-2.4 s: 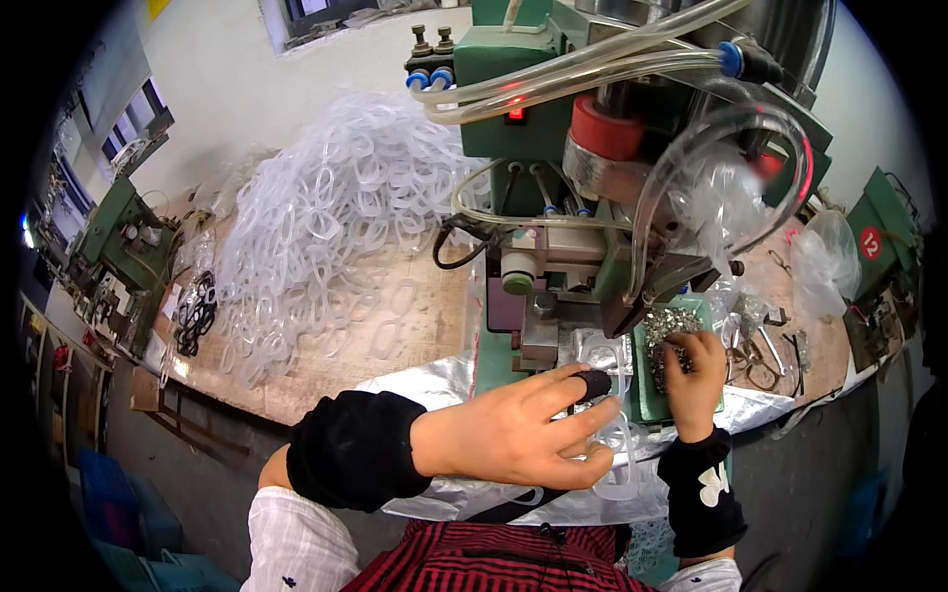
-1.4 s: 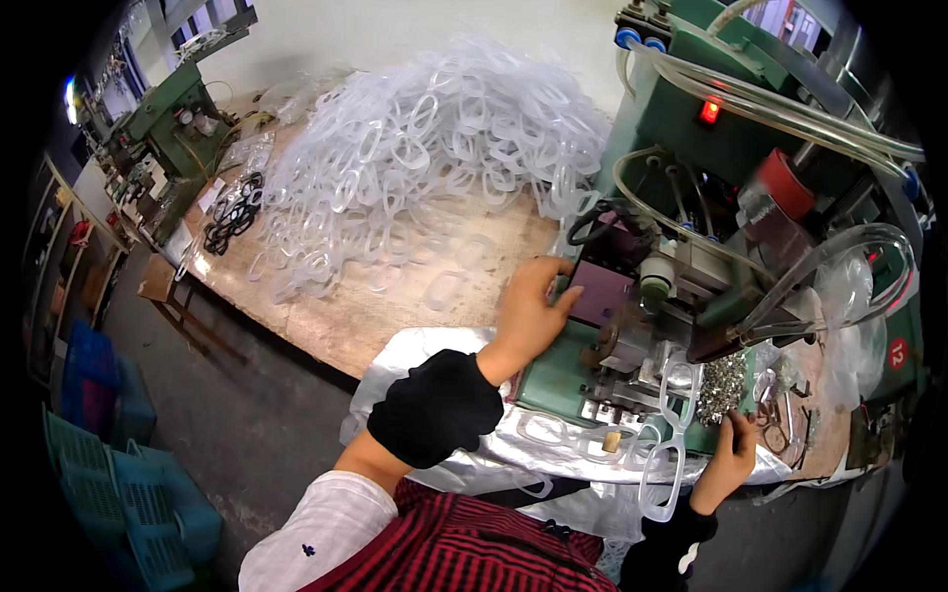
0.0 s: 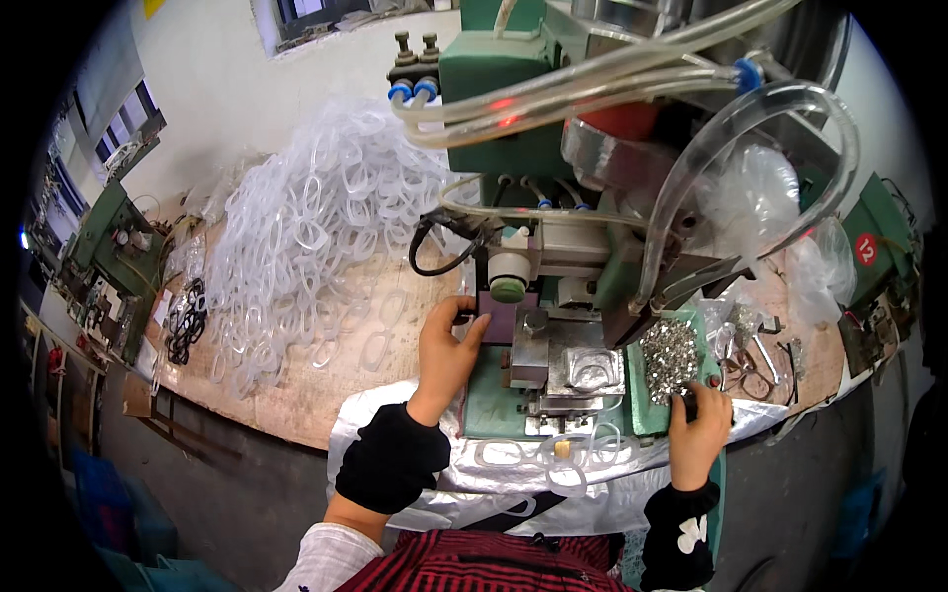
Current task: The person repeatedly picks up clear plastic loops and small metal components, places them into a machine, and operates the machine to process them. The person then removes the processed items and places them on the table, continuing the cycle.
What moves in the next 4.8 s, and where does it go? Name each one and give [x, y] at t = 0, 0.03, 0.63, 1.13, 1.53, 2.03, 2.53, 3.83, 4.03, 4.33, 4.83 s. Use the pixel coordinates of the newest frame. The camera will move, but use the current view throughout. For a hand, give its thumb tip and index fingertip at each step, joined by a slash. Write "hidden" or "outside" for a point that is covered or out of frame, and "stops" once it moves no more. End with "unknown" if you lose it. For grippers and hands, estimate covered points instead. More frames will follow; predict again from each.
clear plastic eyeglass frame: [564, 471] [564, 471] [538, 481] hidden hidden hidden hidden hidden hidden hidden hidden
clear plastic eyeglass frame: [382, 330] [382, 330] [382, 330] [382, 330] [382, 330] [382, 330] [382, 330] [550, 461] [597, 442] [599, 431] [597, 447]
left hand: [487, 320]/[476, 308] [487, 320]/[475, 308] [490, 318]/[478, 309] [489, 317]/[479, 305] [489, 317]/[481, 307] [491, 316]/[480, 307] [490, 317]/[479, 306] [551, 417]/[563, 457] [600, 391]/[614, 434] [606, 391]/[622, 438] [504, 445]/[507, 442]
right hand: [681, 403]/[693, 390] [679, 397]/[689, 387] [559, 494]/[563, 471] [680, 390]/[686, 363] [666, 358]/[675, 349] [684, 360]/[690, 352] [667, 362]/[676, 357] [681, 382]/[687, 373] [674, 381]/[680, 372] [697, 363]/[700, 356] [689, 365]/[691, 353]

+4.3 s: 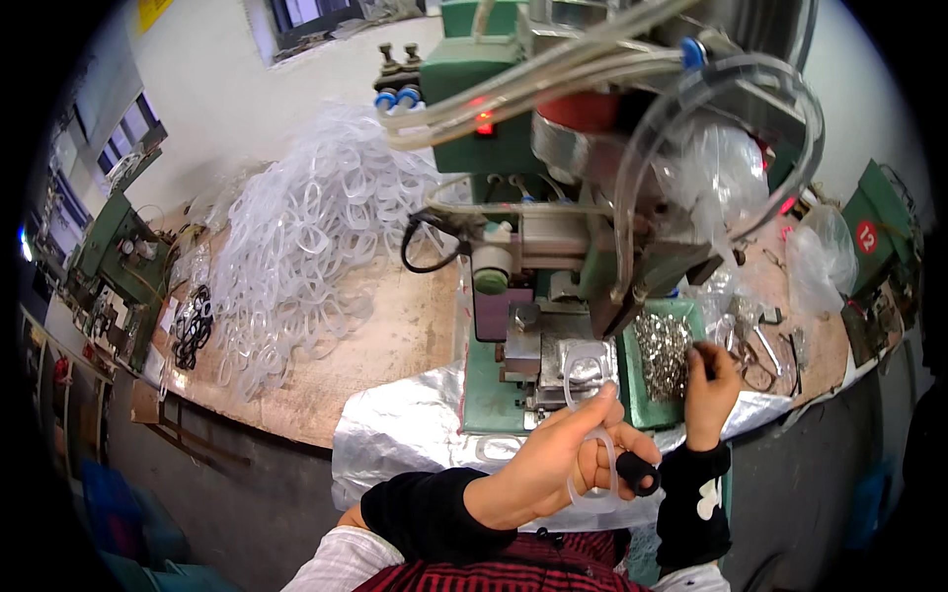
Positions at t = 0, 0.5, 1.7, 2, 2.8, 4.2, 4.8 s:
clear plastic eyeglass frame: hidden hidden [361, 329] [423, 307] [587, 423] stops
clear plastic eyeglass frame: hidden hidden hidden hidden hidden [353, 313] [388, 361]
left hand: [598, 381]/[615, 427] [501, 438]/[505, 435] [373, 314]/[369, 322] [441, 306]/[434, 290] [617, 509]/[589, 475] [358, 329]/[358, 318] [378, 310]/[410, 314]
right hand: [694, 353]/[697, 346] [686, 355]/[688, 343] [605, 347]/[626, 322] [595, 348]/[620, 309] [671, 361]/[679, 354] [691, 401]/[695, 395] [601, 349]/[631, 305]

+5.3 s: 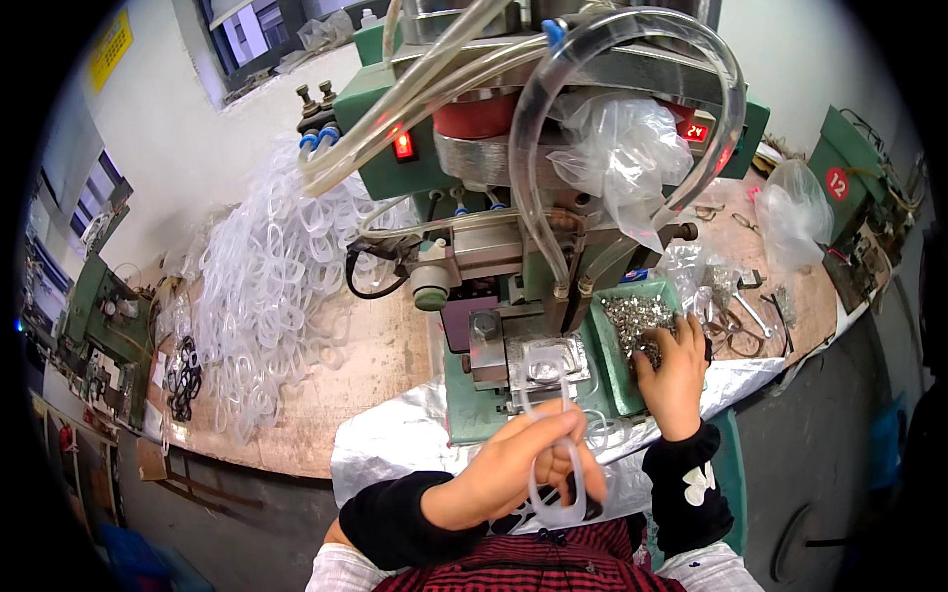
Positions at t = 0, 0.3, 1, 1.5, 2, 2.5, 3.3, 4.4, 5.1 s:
clear plastic eyeglass frame: hidden hidden hidden hidden [337, 357] [440, 399] [537, 433] [523, 432] hidden
left hand: [563, 407]/[570, 433] [577, 401]/[588, 425] [302, 361]/[303, 348] [349, 320]/[350, 313] [328, 343]/[334, 345] [466, 405]/[478, 388] [539, 443]/[562, 429] [316, 329]/[299, 314] [361, 294]/[401, 289]
right hand: [641, 352]/[650, 334] [654, 331]/[660, 327] [642, 341]/[641, 330] [675, 381]/[678, 372] [569, 340]/[586, 299] [575, 385]/[584, 321] [662, 335]/[663, 326] [655, 343]/[656, 333] [550, 343]/[573, 292]

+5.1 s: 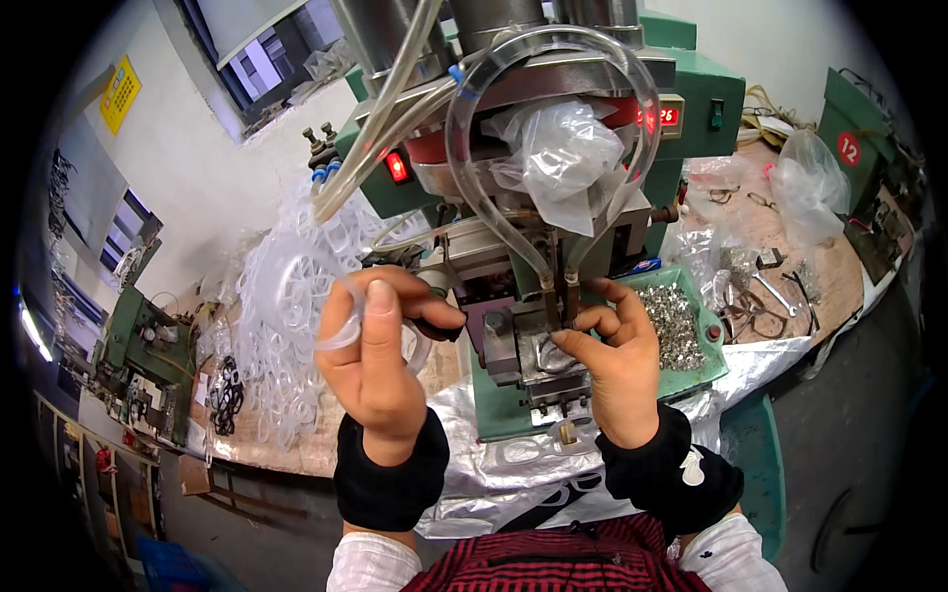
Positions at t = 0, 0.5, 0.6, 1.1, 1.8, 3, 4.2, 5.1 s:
clear plastic eyeglass frame: [355, 323] [533, 459] [562, 439] [605, 407] [606, 406] hidden hidden hidden
clear plastic eyeglass frame: hidden hidden hidden hidden hidden [402, 300] [578, 409] [575, 410]
left hand: [378, 293]/[414, 288] [497, 400]/[525, 431] [561, 408]/[575, 446] [600, 382]/[611, 416] [380, 357]/[361, 355] [367, 292]/[416, 287] [573, 370]/[606, 406] [427, 353]/[414, 346]
right hand: [562, 333]/[585, 283] [604, 390]/[610, 327] [665, 383]/[673, 352] [662, 335]/[667, 327] [655, 320]/[657, 311] [570, 338]/[590, 296] [663, 316]/[663, 303] [694, 369]/[697, 362]

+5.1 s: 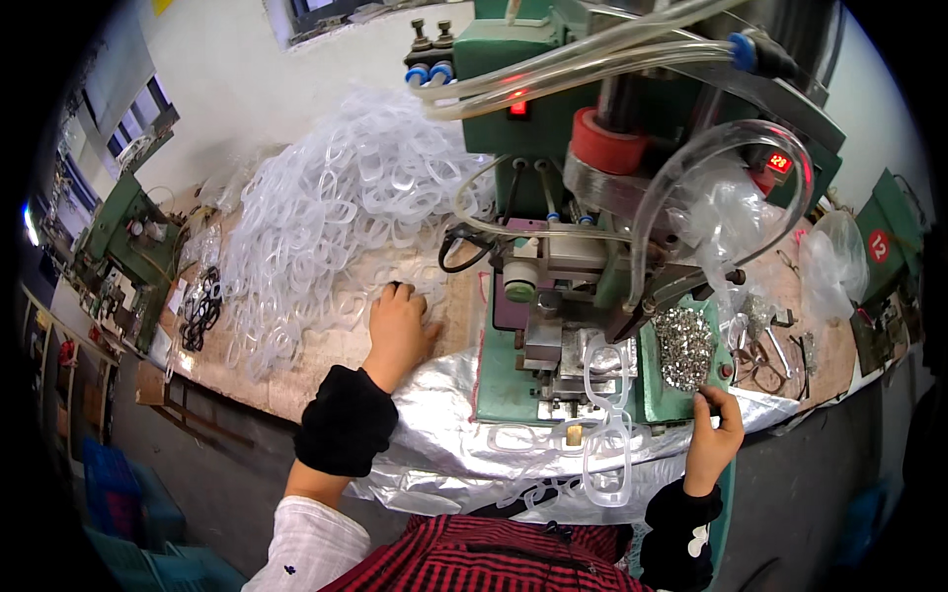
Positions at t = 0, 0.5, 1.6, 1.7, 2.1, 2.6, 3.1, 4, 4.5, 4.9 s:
clear plastic eyeglass frame: hidden [372, 301] [608, 408] [611, 407] [520, 503] stops
clear plastic eyeglass frame: hidden hidden hidden hidden hidden hidden [398, 332] [604, 423] stops
left hand: [429, 315]/[418, 304] [369, 276]/[384, 290] [630, 489]/[607, 461] [628, 491]/[604, 460] [499, 336]/[487, 302] [429, 291]/[418, 294] [376, 306]/[376, 303] [585, 440]/[603, 431] [494, 348]/[458, 314] [533, 277]/[518, 263]
right hand: [698, 400]/[703, 393] [618, 340]/[650, 302] [699, 346]/[701, 339] [700, 345]/[702, 338] [689, 352]/[691, 343] [715, 399]/[716, 390] [624, 337]/[655, 297] [687, 349]/[693, 343] [697, 363]/[699, 355] [682, 363]/[686, 355]

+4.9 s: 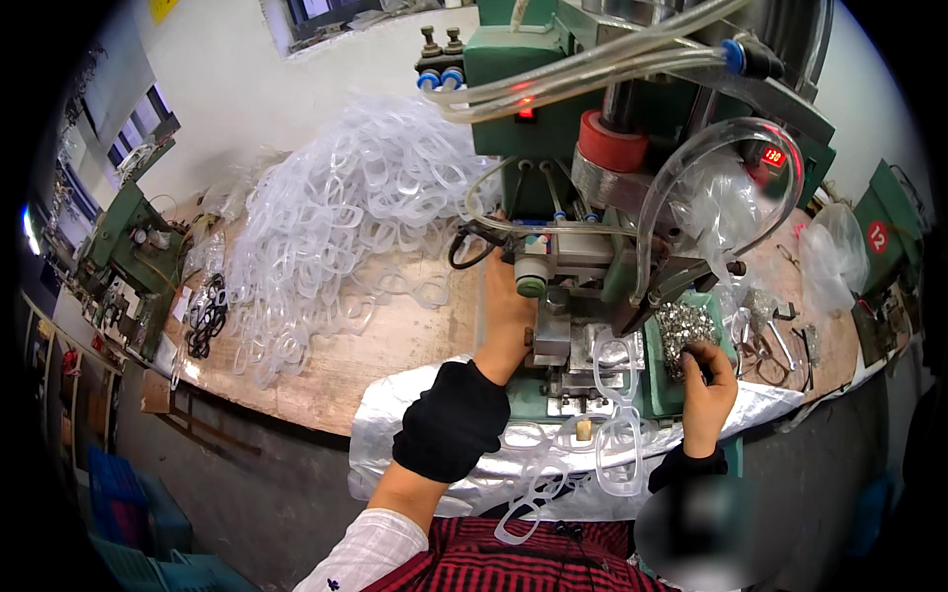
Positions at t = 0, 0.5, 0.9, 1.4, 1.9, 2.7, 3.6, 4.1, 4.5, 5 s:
clear plastic eyeglass frame: hidden hidden hidden [421, 397] [601, 417] [560, 504] stops
clear plastic eyeglass frame: hidden hidden hidden hidden [368, 385] [368, 385] [355, 384] [422, 419] [612, 411] [616, 420]
left hand: [537, 278]/[522, 265] [426, 271]/[411, 246] [392, 295]/[388, 280] [486, 371]/[491, 352] [597, 431]/[639, 411] [521, 306]/[474, 258] [339, 371]/[320, 388] [446, 388]/[454, 366] [590, 430]/[631, 422] [484, 409]/[491, 388]
right hand: [687, 359]/[691, 350] [678, 374]/[684, 363] [629, 334]/[656, 304] [658, 355]/[665, 323] [703, 343]/[704, 338] [693, 360]/[696, 351] [625, 329]/[655, 288] [697, 391]/[712, 371] [698, 346]/[704, 346] [684, 349]/[689, 339]

